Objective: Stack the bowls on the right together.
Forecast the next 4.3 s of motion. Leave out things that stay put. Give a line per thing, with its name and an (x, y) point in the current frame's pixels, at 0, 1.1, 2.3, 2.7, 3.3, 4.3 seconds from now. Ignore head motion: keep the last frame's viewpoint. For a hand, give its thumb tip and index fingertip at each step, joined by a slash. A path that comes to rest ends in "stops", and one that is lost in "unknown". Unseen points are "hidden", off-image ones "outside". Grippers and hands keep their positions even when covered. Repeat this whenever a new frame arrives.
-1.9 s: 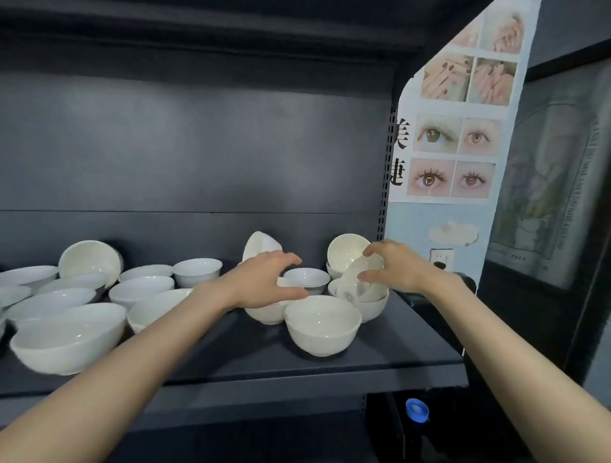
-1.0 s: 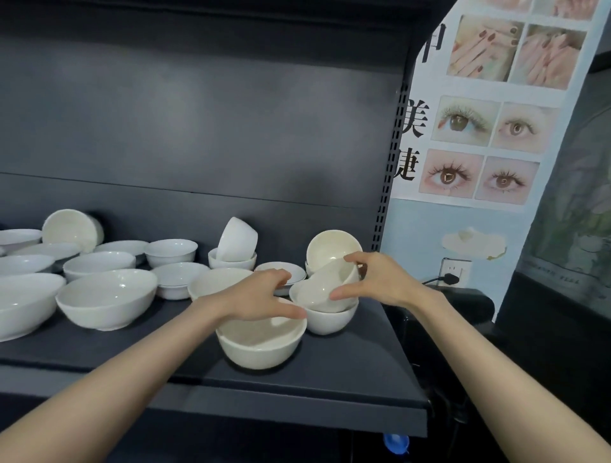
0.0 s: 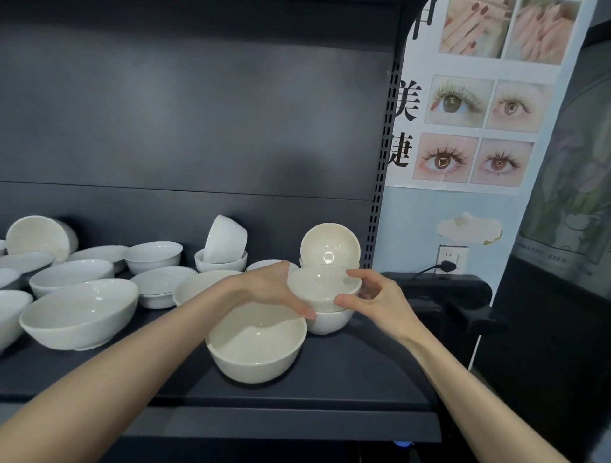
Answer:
small cream bowl: (324, 287) (333, 224) (333, 238) (332, 237) (333, 237) (326, 243)
small cream bowl: (327, 318) (331, 249) (332, 257) (331, 257) (332, 256) (327, 256)
left hand: (312, 312)/(307, 292) (324, 255)/(313, 233) (322, 263)/(319, 246) (321, 262)/(315, 246) (327, 260)/(315, 253) (202, 304)/(210, 278)
right hand: (335, 298)/(344, 271) (345, 236)/(354, 214) (345, 245)/(353, 229) (342, 248)/(350, 234) (341, 244)/(350, 232) (262, 297)/(283, 274)

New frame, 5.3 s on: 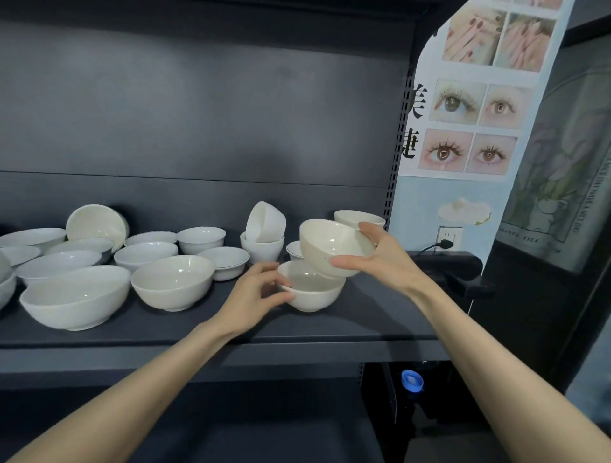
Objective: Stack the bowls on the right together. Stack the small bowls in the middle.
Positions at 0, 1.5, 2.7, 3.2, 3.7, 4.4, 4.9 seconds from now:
small cream bowl: (335, 246) (364, 187) (362, 203) stops
small cream bowl: (310, 287) (361, 209) (361, 218) stops
left hand: (292, 298)/(292, 286) (362, 216)/(345, 197) (357, 221)/(350, 207) (357, 221)/(349, 207) (357, 220)/(346, 213) (283, 209)/(278, 201) (259, 241)/(253, 232)
right hand: (329, 261)/(354, 220) (371, 193)/(381, 183) (367, 206)/(373, 198) (368, 207)/(374, 201) (368, 206)/(375, 199) (327, 197)/(330, 184) (304, 234)/(310, 221)

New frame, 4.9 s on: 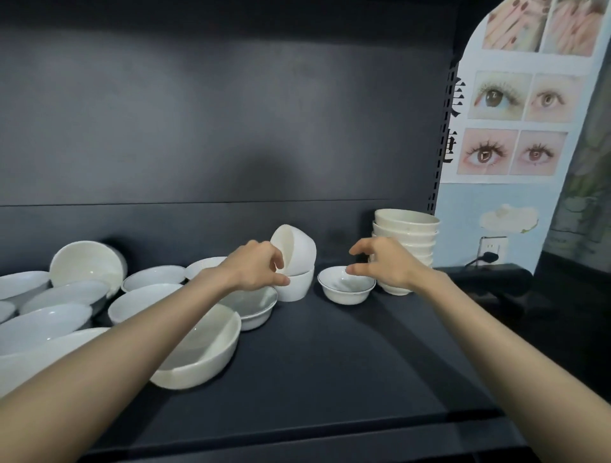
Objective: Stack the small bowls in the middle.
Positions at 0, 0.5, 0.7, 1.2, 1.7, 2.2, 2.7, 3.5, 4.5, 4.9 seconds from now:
small shallow white dish: (346, 284) (344, 284) (349, 290) (354, 306) (353, 317) (353, 326) (354, 328) (355, 323) (361, 317) (361, 317)
small shallow white dish: (253, 307) (252, 317) (262, 313) (288, 312) (339, 283) (356, 302) (350, 301) (350, 297) (366, 291) (366, 291)
large cream bowl: (43, 358) (43, 358) (43, 358) (43, 358) (43, 358) (43, 358) (43, 358) (43, 358) (43, 358) (69, 388)
left hand: (290, 279)/(281, 266) (281, 317)/(268, 308) (280, 321)/(271, 298) (299, 320)/(295, 320) (343, 295)/(341, 293) (355, 318)/(354, 312) (360, 313)/(350, 298) (361, 312)/(349, 302) (179, 346)/(170, 308) (57, 437)/(58, 372)
right hand: (346, 266)/(349, 248) (351, 303)/(351, 292) (356, 309)/(358, 305) (370, 324)/(378, 319) (374, 338)/(373, 300) (373, 339)/(366, 303) (372, 338)/(369, 305) (373, 339)/(368, 306) (253, 332)/(256, 287) (160, 402)/(199, 325)

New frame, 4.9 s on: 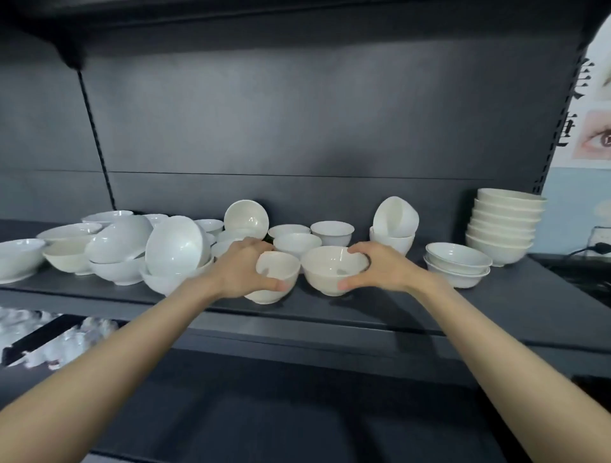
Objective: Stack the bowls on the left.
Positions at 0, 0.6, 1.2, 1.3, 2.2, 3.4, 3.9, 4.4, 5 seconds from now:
large cream bowl: (333, 269) (334, 268) (373, 232) (360, 238) (345, 254) stops
large cream bowl: (273, 276) (270, 275) (335, 275) (341, 278) (342, 282) (356, 280) stops
left hand: (294, 286)/(273, 263) (279, 286)/(247, 248) (340, 293)/(302, 245) (344, 293)/(307, 248) (340, 292)/(327, 259) (147, 271)/(142, 243) (153, 280)/(150, 258) (156, 283)/(151, 273) (152, 283)/(161, 253)
right hand: (333, 288)/(343, 254) (332, 279)/(348, 257) (369, 241)/(398, 206) (358, 246)/(385, 211) (353, 273)/(359, 252) (189, 241)/(209, 219) (196, 233)/(200, 228) (215, 237)/(212, 249) (202, 250)/(212, 257)

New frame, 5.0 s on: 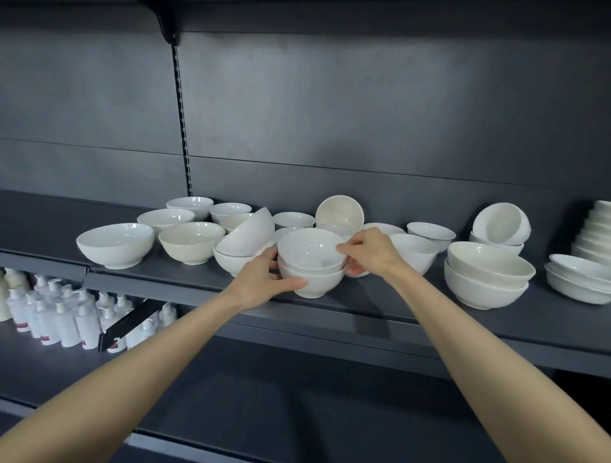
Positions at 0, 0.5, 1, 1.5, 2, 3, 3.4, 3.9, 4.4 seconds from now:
white footed bowl: (312, 249) (313, 249) (309, 196) (232, 162) (237, 188) (244, 203) (244, 204) (243, 205) (240, 209)
white footed bowl: (314, 283) (313, 281) (309, 228) (232, 193) (238, 217) (246, 228) (244, 233) stops
left hand: (308, 283)/(295, 250) (307, 283)/(300, 248) (300, 232)/(286, 201) (219, 189)/(206, 159) (221, 215)/(221, 201) (228, 230)/(227, 208) (228, 237)/(225, 206) (224, 229)/(229, 210) (218, 240)/(225, 213)
right hand: (340, 250)/(346, 258) (319, 275)/(331, 243) (320, 225)/(331, 188) (233, 184)/(257, 158) (235, 210)/(259, 183) (240, 226)/(266, 198) (243, 233)/(266, 200) (243, 228)/(265, 202) (241, 233)/(263, 206)

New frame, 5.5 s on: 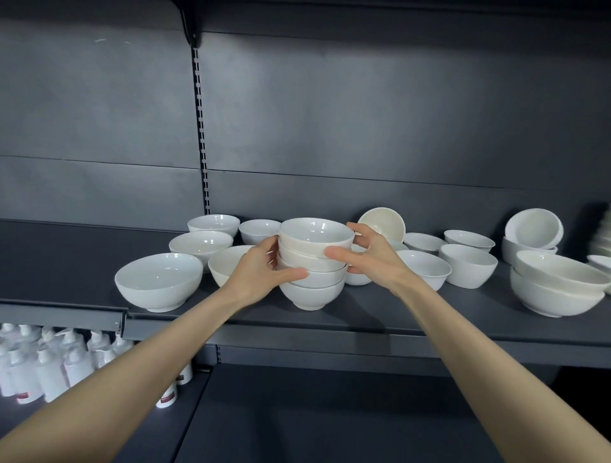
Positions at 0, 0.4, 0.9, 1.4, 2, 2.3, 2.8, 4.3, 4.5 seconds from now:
white footed bowl: (316, 234) (317, 234) (316, 236) (321, 235) (329, 226) (288, 183) (150, 179) (149, 215) (149, 215)
white footed bowl: (314, 259) (314, 260) (314, 261) (318, 260) (328, 251) (287, 209) (149, 205) (146, 240) (145, 240)
white footed bowl: (317, 278) (316, 278) (311, 277) (315, 278) (323, 269) (282, 232) (150, 227) (150, 259) (149, 259)
white footed bowl: (312, 296) (312, 296) (311, 295) (314, 296) (321, 290) (282, 257) (158, 251) (165, 278) (164, 278)
left hand: (309, 275)/(296, 238) (305, 272)/(291, 249) (311, 297)/(286, 276) (319, 302)/(291, 275) (339, 297)/(305, 268) (291, 263)/(259, 239) (142, 256)/(128, 230) (128, 285)/(133, 257) (134, 294)/(131, 257)
right hand: (326, 249)/(343, 221) (323, 253)/(346, 221) (322, 273)/(335, 238) (326, 274)/(338, 237) (339, 268)/(344, 230) (302, 229)/(309, 190) (152, 224)/(184, 188) (144, 255)/(177, 220) (143, 254)/(175, 219)

